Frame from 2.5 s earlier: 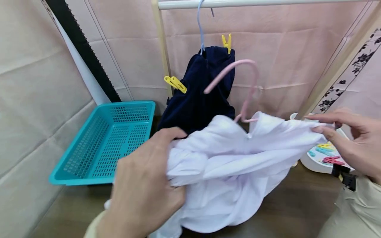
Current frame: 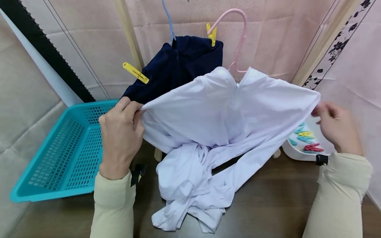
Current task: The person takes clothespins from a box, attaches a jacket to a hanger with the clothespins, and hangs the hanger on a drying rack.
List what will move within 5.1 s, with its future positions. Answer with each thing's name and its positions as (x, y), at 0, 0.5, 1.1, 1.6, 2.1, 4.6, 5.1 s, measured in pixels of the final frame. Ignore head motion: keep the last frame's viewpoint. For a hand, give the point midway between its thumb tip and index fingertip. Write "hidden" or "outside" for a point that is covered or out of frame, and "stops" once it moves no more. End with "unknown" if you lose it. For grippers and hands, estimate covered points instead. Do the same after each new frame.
pink hanger: (235, 65) (236, 68) (235, 69) (237, 71) (238, 72) (236, 75) (236, 75)
blue clothespin: hidden hidden hidden hidden (335, 91) (286, 92) (285, 93)

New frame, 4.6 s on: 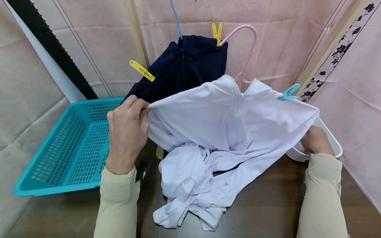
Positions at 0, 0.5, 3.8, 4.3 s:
white jacket: (226, 136) (226, 136) (246, 144) hidden
pink hanger: (241, 75) (241, 75) (266, 72) hidden
blue clothespin: (290, 93) (289, 93) (331, 115) hidden
blue clothespin: hidden (325, 99) (186, 76) hidden
left hand: (146, 106) (147, 106) (157, 97) (163, 101)
right hand: (302, 133) (331, 96) (333, 134) unknown

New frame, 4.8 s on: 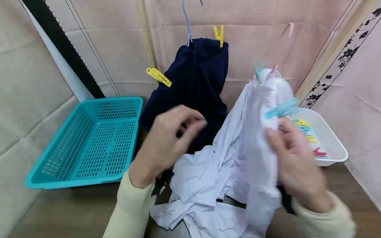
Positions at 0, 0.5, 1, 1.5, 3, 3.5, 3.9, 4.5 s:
white jacket: hidden (228, 156) (223, 149) (224, 136) (240, 92) (235, 108) (239, 108) hidden
pink hanger: hidden (240, 75) (231, 73) (238, 50) (240, 19) (250, 40) (261, 36) hidden
blue clothespin: hidden (229, 113) (218, 109) (210, 103) (212, 84) (219, 93) (229, 89) hidden
blue clothespin: hidden (247, 69) (243, 72) (260, 43) (280, 4) (277, 30) (286, 30) hidden

